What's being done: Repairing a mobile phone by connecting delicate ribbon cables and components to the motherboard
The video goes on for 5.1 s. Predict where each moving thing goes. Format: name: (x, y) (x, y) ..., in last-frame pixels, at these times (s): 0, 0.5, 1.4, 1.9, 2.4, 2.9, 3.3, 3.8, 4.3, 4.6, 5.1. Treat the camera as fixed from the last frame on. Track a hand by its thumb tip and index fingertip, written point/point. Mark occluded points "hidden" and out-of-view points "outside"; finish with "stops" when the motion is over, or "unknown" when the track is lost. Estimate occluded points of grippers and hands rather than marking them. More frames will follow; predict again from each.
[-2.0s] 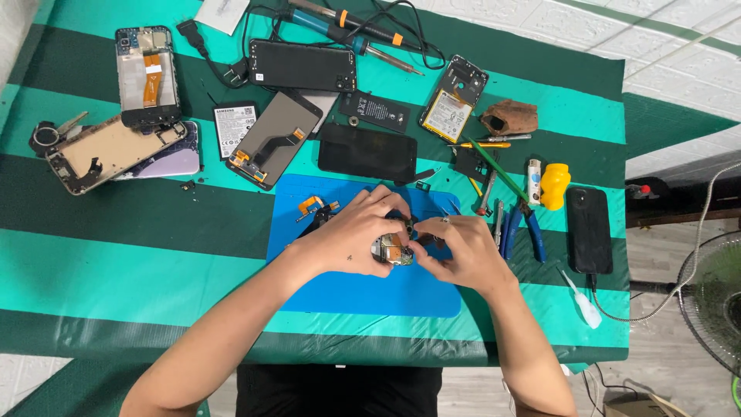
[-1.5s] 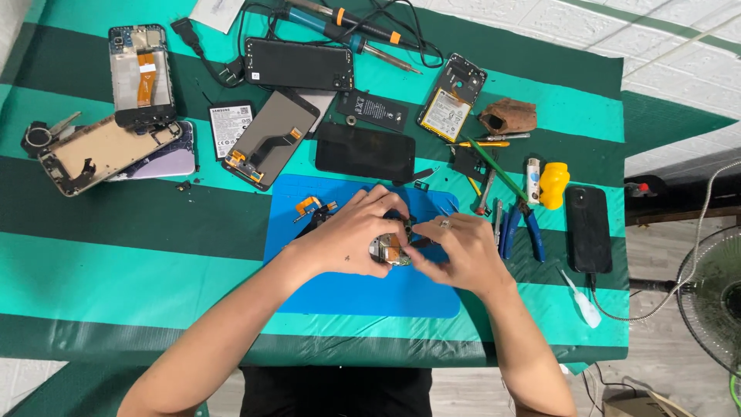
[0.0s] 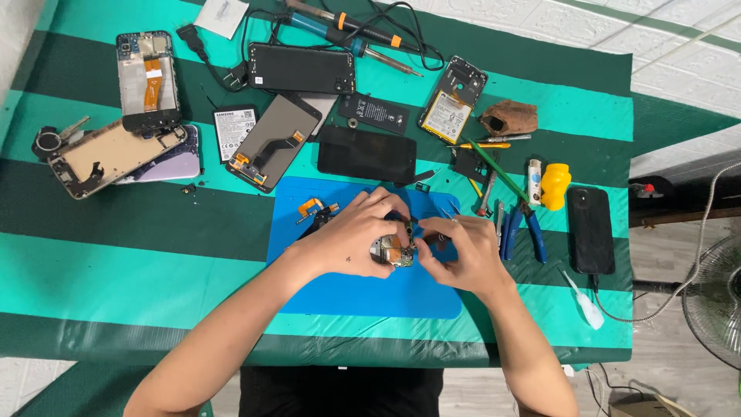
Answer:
right hand: (418, 237)/(416, 223) (414, 236)/(413, 224) (409, 249)/(406, 234) (408, 246)/(406, 233) (409, 244)/(411, 229) (406, 243)/(407, 229) (405, 244)/(408, 231) (409, 240)/(411, 227) (411, 246)/(409, 230) stops

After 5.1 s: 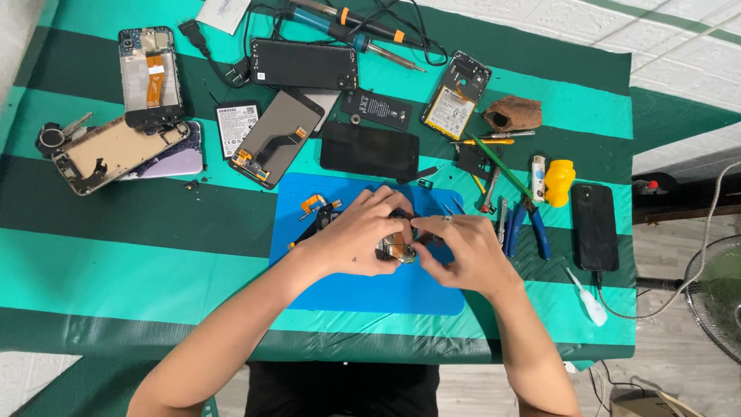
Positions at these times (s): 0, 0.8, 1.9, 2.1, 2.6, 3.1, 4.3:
opened phone chassis with green motherboard: (383, 246) (382, 244) (365, 237) (365, 237) (365, 237) (377, 235) (378, 239)
black precision screwdriver: (427, 237) (440, 235) (460, 223) (457, 220) (457, 212) (453, 231) (449, 256)
left hand: (395, 265)/(391, 242) (396, 264)/(396, 238) (377, 189)/(370, 193) (372, 191)/(370, 193) (357, 192)/(370, 190) (414, 256)/(407, 238) (390, 268)/(397, 203)
right hand: (417, 243)/(409, 223) (420, 236)/(420, 211) (436, 211)/(455, 186) (437, 210)/(452, 185) (443, 211)/(440, 183) (450, 219)/(435, 202) (422, 218)/(416, 217)

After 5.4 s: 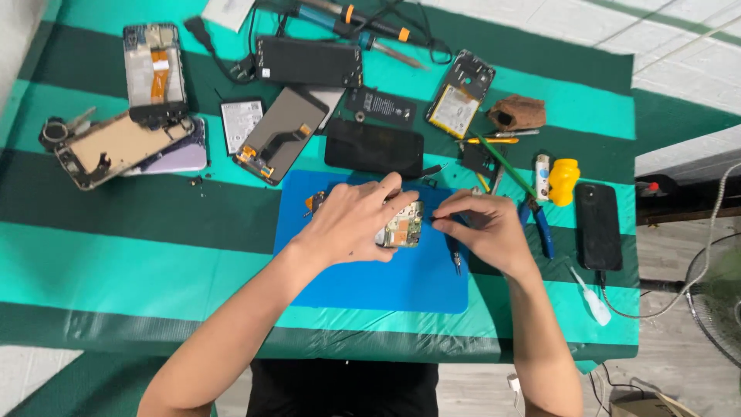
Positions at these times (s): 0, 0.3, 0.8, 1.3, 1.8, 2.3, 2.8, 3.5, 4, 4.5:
opened phone chassis with green motherboard: (380, 225) (371, 210) (375, 194) (377, 191) (379, 193) (378, 194) (380, 195) stops
tiny black phone component: (432, 220) (431, 221) (430, 218) (429, 205) (430, 209) (430, 208) (432, 202) hidden hidden hidden
left hand: (390, 247)/(411, 197) (393, 223)/(423, 182) (396, 209)/(425, 187) (398, 214)/(429, 186) (395, 209)/(418, 206) (398, 218)/(416, 209) (405, 218)/(417, 207) (407, 216)/(421, 205) (409, 216)/(425, 206) (415, 218)/(427, 210)
right hand: (438, 225)/(432, 213) (436, 228)/(429, 216) (433, 224)/(439, 214) (438, 207)/(433, 202) (440, 210)/(443, 201) (438, 210)/(437, 205) (438, 205)/(444, 194) (434, 207)/(451, 185) stops

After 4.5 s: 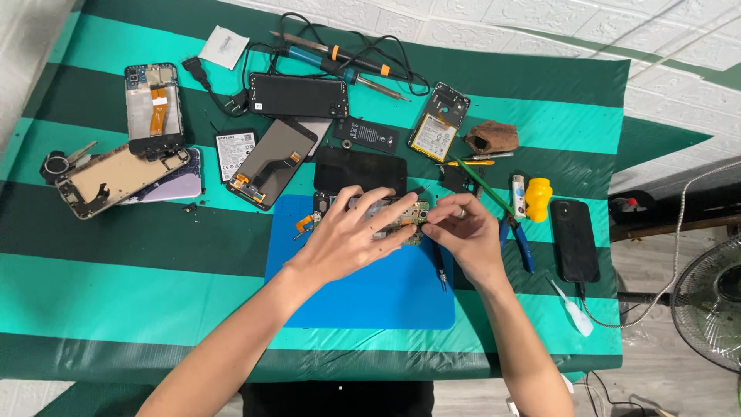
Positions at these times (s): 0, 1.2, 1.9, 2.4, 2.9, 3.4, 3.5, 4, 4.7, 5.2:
opened phone chassis with green motherboard: (370, 217) (377, 245) (371, 281) (392, 271) (391, 266) (390, 266) (390, 265) (389, 269) stops
left hand: (399, 238)/(410, 230) (400, 265)/(408, 227) (398, 257)/(400, 221) (395, 235)/(391, 222) (390, 229)/(398, 221) (390, 225)/(400, 222) (391, 224)/(400, 223) (393, 227)/(403, 225) stops
right hand: (422, 230)/(437, 203) (410, 246)/(409, 223) (409, 253)/(412, 226) (407, 247)/(415, 218) (406, 246)/(409, 222) (403, 245)/(407, 222) (403, 246)/(406, 223) (409, 239)/(409, 226) (408, 242)/(411, 235) (409, 242)/(413, 234)

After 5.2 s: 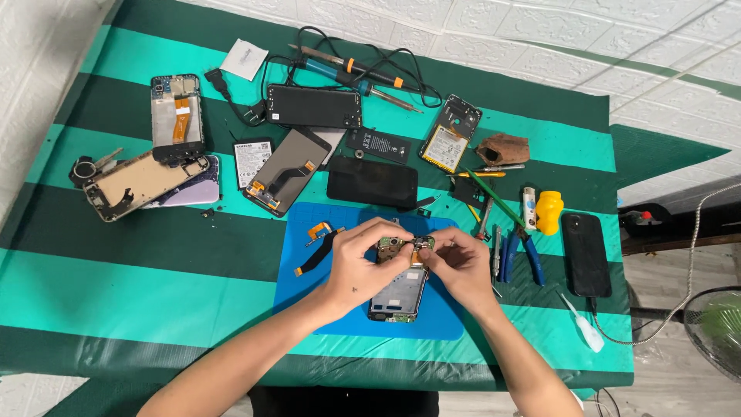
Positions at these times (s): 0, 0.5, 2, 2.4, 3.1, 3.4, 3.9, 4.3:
opened phone chassis with green motherboard: (398, 281) (397, 284) (399, 282) (394, 281) (391, 278) (376, 289) stops
black precision screwdriver: (449, 274) (449, 274) (449, 274) (449, 274) (449, 274) (449, 274) (451, 260) (441, 224)
left hand: (407, 241)/(415, 236) (405, 240)/(409, 242) (409, 245)/(422, 244) (410, 251)/(412, 230) (410, 247)/(411, 226) (405, 271)/(409, 241) (402, 284)/(416, 255) (410, 313)/(429, 272)
right hand: (419, 251)/(423, 243) (418, 254)/(421, 246) (419, 259)/(424, 242) (420, 254)/(422, 248) (418, 251)/(424, 249) (452, 235)/(451, 226) (442, 259)/(446, 232) (450, 227)/(458, 210)

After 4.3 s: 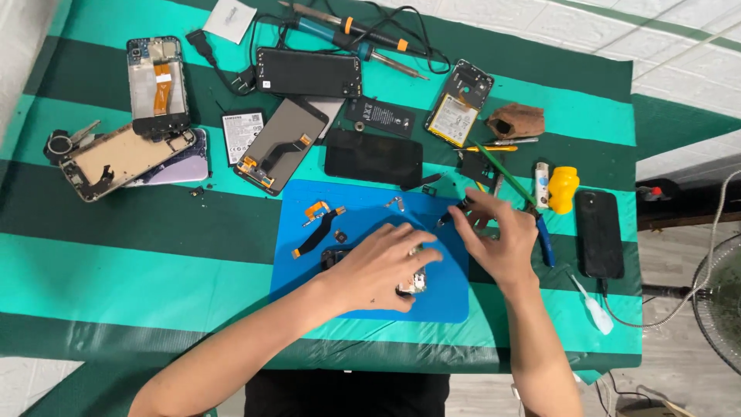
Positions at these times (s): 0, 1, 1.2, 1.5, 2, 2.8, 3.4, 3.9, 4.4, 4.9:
black precision screwdriver: (456, 212) (457, 198) (457, 197) (456, 200) (481, 197) (476, 205) (479, 207) stops
left hand: (412, 297)/(432, 255) (361, 198)/(370, 191) (356, 196)/(371, 189) (357, 195)/(373, 189) (407, 222)/(412, 206) (415, 224)/(421, 211) (418, 224)/(422, 208) stops
right hand: (456, 207)/(466, 189) (444, 206)/(474, 179) (445, 206)/(474, 180) (443, 208)/(472, 182) (453, 206)/(513, 175) (450, 213)/(514, 187) (449, 213)/(516, 191) (458, 212)/(519, 189) (465, 213)/(528, 190) (463, 213)/(529, 192)

